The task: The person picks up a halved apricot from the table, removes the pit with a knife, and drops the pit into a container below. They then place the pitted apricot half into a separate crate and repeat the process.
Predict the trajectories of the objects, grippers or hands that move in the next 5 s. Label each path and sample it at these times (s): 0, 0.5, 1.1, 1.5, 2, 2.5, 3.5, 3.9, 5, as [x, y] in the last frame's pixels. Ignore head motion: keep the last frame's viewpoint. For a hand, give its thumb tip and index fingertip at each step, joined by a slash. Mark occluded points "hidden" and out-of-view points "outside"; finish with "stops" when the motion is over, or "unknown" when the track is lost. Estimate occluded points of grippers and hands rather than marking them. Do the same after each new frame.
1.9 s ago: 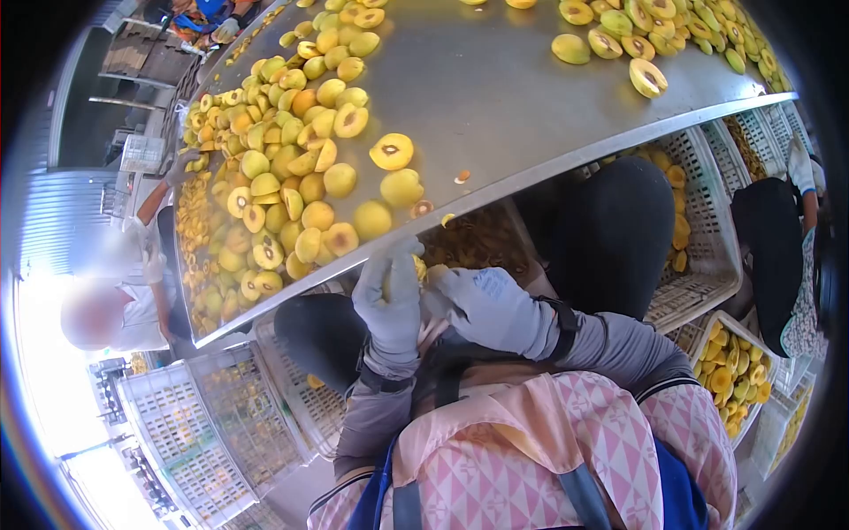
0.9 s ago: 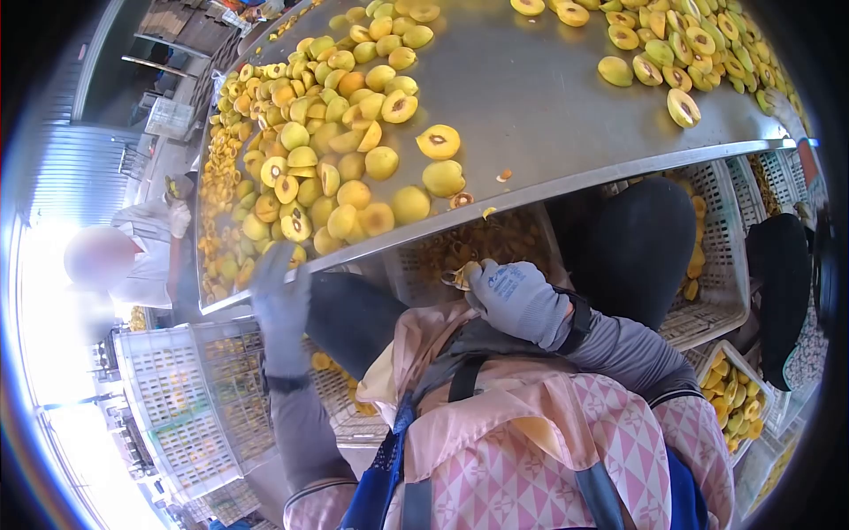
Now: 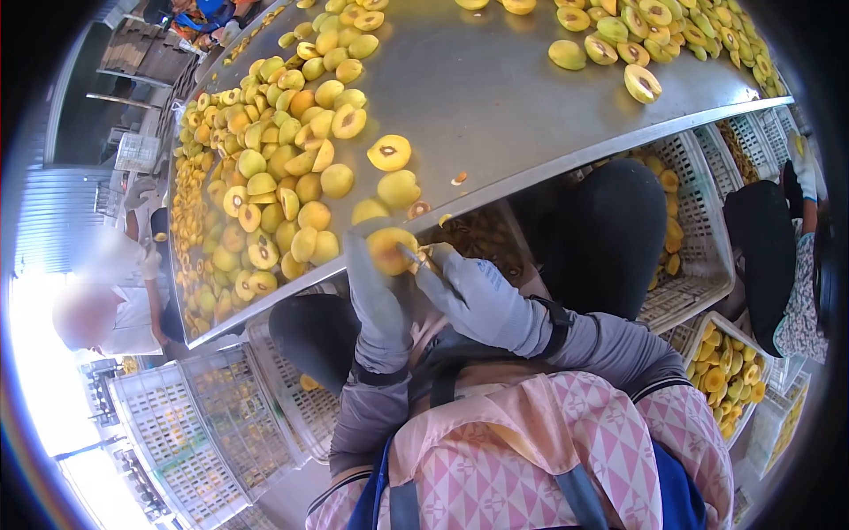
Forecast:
small pitting knife: [419, 258] [424, 253] [427, 263] [437, 282] [425, 286] [437, 241] [437, 235] [439, 234] [435, 259]
orange-yellow apricot half: [391, 250] [401, 249] [408, 247] [400, 268] hidden hidden hidden hidden hidden
greenish-yellow apricot half: [398, 188] [398, 188] [398, 188] [398, 188] [398, 188] [389, 175] [406, 234] [410, 231] [415, 244]
left hand: [357, 242]/[387, 224] [379, 251]/[392, 228] [399, 258]/[390, 239] [410, 266]/[391, 248] [287, 290]/[281, 273] [404, 188]/[392, 155] [411, 235]/[384, 205] [430, 244]/[384, 218] [404, 236]/[395, 219]
right hand: [426, 285]/[426, 264] [434, 284]/[436, 265] [431, 287]/[439, 280] [440, 287]/[434, 304] [437, 305]/[444, 285] [449, 270]/[455, 248] [441, 261]/[446, 237] [443, 259]/[450, 243] [453, 293]/[435, 263]

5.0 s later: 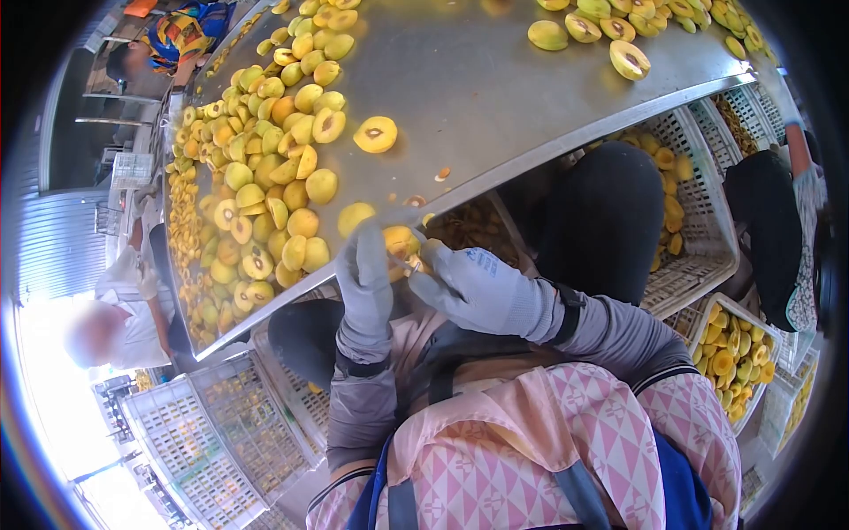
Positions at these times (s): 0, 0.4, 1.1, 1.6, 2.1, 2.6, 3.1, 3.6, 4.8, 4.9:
small pitting knife: [415, 264] [411, 266] [415, 270] [412, 270] [408, 274] [408, 275] [418, 281] [430, 297] [404, 259] [401, 258]
greenish-yellow apricot half: [399, 246] [393, 249] [403, 253] [402, 254] [401, 260] [402, 261] [406, 267] [386, 289] hidden hidden
yellow apricot half: [356, 220] [356, 220] [356, 220] [356, 220] [356, 220] [356, 220] [356, 220] [356, 220] [328, 221] [339, 234]
left hand: [386, 241]/[377, 223] [358, 234]/[382, 225] [377, 238]/[399, 232] [381, 242]/[395, 235] [381, 246]/[397, 240] [382, 249]/[397, 239] [384, 256]/[401, 242] [358, 263]/[390, 250] [340, 227]/[328, 202] [359, 247]/[334, 221]
right hand: [436, 297]/[415, 268] [433, 299]/[411, 273] [429, 304]/[410, 285] [419, 288]/[422, 272] [424, 297]/[414, 281] [419, 292]/[420, 280] [409, 292]/[413, 302] [428, 291]/[426, 305] [420, 290]/[415, 266] [413, 288]/[407, 257]

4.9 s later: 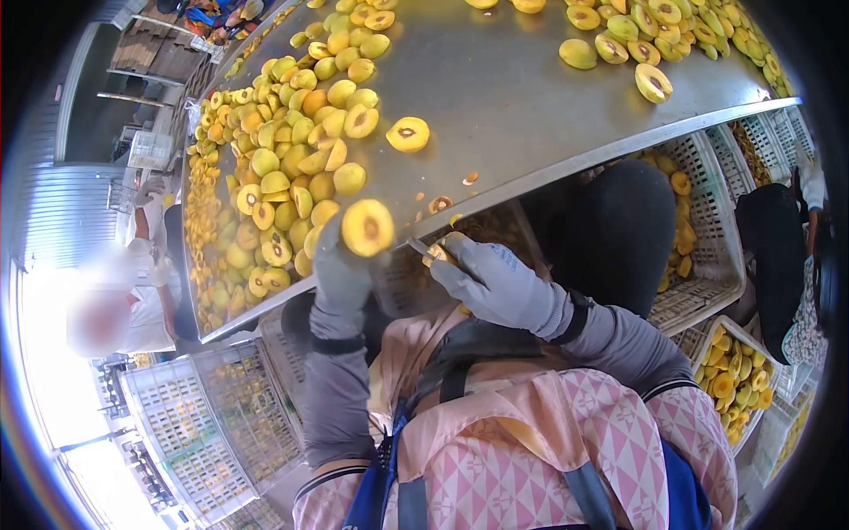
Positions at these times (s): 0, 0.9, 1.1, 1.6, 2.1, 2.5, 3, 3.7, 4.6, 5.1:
small pitting knife: [431, 253] [435, 255] [433, 256] [435, 265] [431, 255] [436, 268] [432, 271] [436, 280] [439, 290] [430, 299]
yellow apricot half: [367, 227] [410, 250] [410, 251] [415, 256] [410, 253] [416, 258] [416, 254] [425, 259] [427, 260] [320, 329]
apricot pit: [370, 228] [421, 250] [420, 253] [417, 259] [418, 253] [420, 260] [418, 263] hidden hidden [421, 293]
left hand: [386, 241]/[364, 214] [405, 249]/[384, 230] [427, 246]/[388, 228] [402, 248]/[392, 233] [426, 249]/[384, 228] [422, 251]/[396, 231] [402, 260]/[382, 241] [398, 246]/[418, 237] [396, 247]/[422, 235] [318, 315]/[312, 299]
right hand: [440, 282]/[437, 252] [438, 281]/[449, 270] [434, 286]/[446, 274] [442, 292]/[452, 278] [436, 286]/[446, 264] [442, 293]/[450, 278] [442, 298]/[437, 283] [439, 304]/[440, 286] [434, 281]/[428, 301] [435, 314]/[436, 304]

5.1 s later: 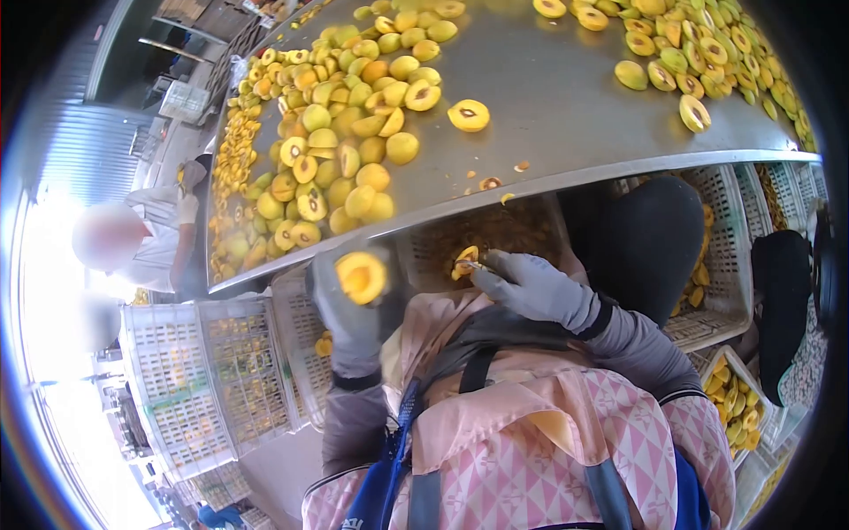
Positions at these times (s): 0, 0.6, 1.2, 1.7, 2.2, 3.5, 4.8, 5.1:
small pitting knife: [474, 268] [477, 263] [476, 227] [481, 235] [479, 234] [482, 246] [475, 258] [458, 247]
yellow apricot half: [359, 201] [362, 190] [448, 228] [456, 228] [463, 222] [475, 230] hidden hidden
yellow apricot half: [344, 221] [344, 221] [344, 221] [344, 221] [344, 221] [344, 221] [344, 212] [363, 203]
left hand: [361, 263]/[357, 246] [368, 189]/[362, 171] [448, 226]/[424, 197] [462, 218]/[450, 194] [473, 216]/[457, 191] [462, 209]/[477, 207] [351, 220]/[340, 205] [375, 216]/[368, 187]
right hand: [478, 282]/[477, 275] [481, 280]/[490, 264] [481, 247]/[491, 236] [483, 268]/[488, 251] [484, 264]/[471, 250] [487, 248]/[482, 243] [480, 276]/[490, 270] [474, 273]/[468, 254]

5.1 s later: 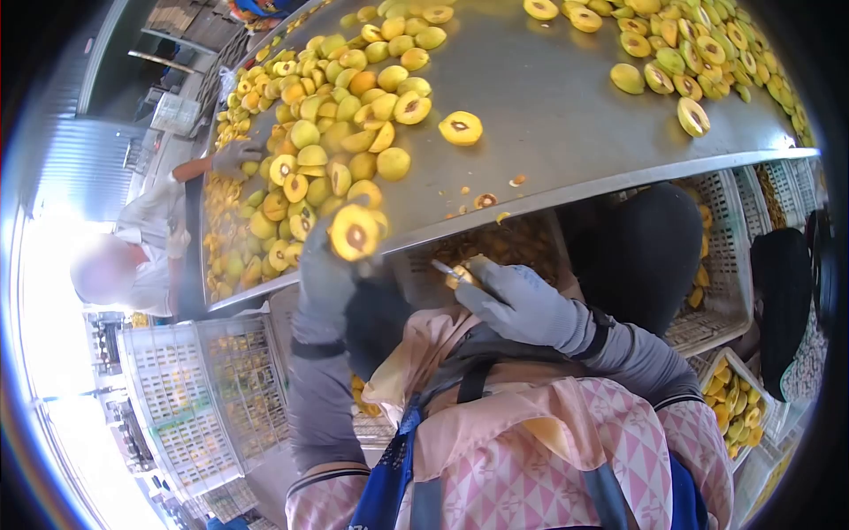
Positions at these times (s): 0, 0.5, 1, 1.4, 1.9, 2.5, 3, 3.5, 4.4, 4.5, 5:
small pitting knife: [454, 273] [474, 253] [473, 270] [504, 225] [483, 250] [484, 260] [477, 268] [482, 276] [485, 267] [484, 269] [476, 287]
yellow apricot half: [354, 233] [446, 249] [450, 255] [476, 231] [453, 247] [459, 249] [464, 252] [469, 257] [461, 258] [461, 259] [377, 295]
apricot pit: [356, 236] [451, 252] [453, 262] [484, 232] [456, 246] [466, 251] [463, 258] hidden hidden hidden [471, 279]
left hand: [367, 244]/[359, 213] [438, 243]/[433, 218] [443, 247]/[431, 227] [464, 252]/[461, 217] [459, 248]/[439, 219] [455, 256]/[429, 228] [446, 240]/[453, 229] [446, 240]/[468, 233] [456, 247]/[464, 229] [459, 250]/[469, 232] [391, 292]/[378, 266]
right hand: [471, 300]/[463, 280] [484, 285]/[484, 262] [477, 301]/[486, 265] [496, 252]/[490, 241] [493, 289]/[481, 264] [488, 293]/[496, 275] [480, 301]/[484, 272] [485, 306]/[489, 287] [484, 296]/[493, 281] [478, 291]/[488, 282] [485, 305]/[493, 297]

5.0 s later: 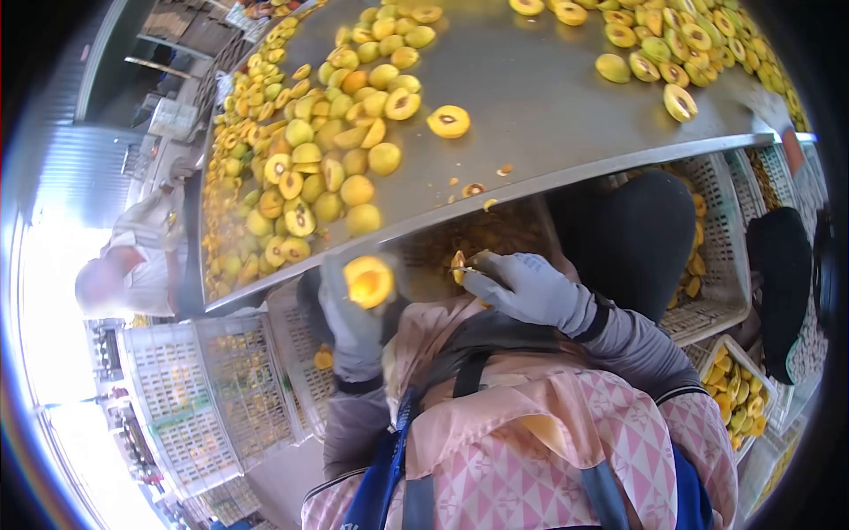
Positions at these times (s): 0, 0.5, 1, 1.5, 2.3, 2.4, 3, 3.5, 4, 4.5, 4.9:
small pitting knife: [464, 272] [461, 272] [446, 244] [458, 244] [460, 252] [458, 254] [461, 252] [465, 264] [467, 270] [467, 288] [457, 276]
yellow apricot half: [363, 220] [360, 219] [404, 231] [440, 245] [446, 245] [444, 246] [452, 234] [446, 250] [461, 244] [390, 284] hidden
apricot pit: hidden hidden [407, 230] [441, 245] [448, 244] [445, 248] [450, 241] [449, 254] [447, 266] [446, 277] [452, 253]
left hand: [381, 278]/[368, 252] [347, 228]/[329, 217] [420, 233]/[406, 209] [440, 232]/[440, 219] [447, 225]/[444, 218] [444, 227]/[446, 220] [440, 223]/[449, 214] [448, 229]/[457, 219] [449, 223]/[468, 219] [379, 264]/[380, 250] [283, 280]/[271, 268]
right hand: [474, 289]/[483, 282] [473, 291]/[480, 268] [467, 276]/[453, 252] [474, 277]/[460, 247] [469, 278]/[474, 261] [468, 282]/[473, 261] [472, 285]/[448, 255] [467, 278]/[467, 270] [467, 271]/[467, 286] [472, 295]/[453, 291] [475, 284]/[464, 259]

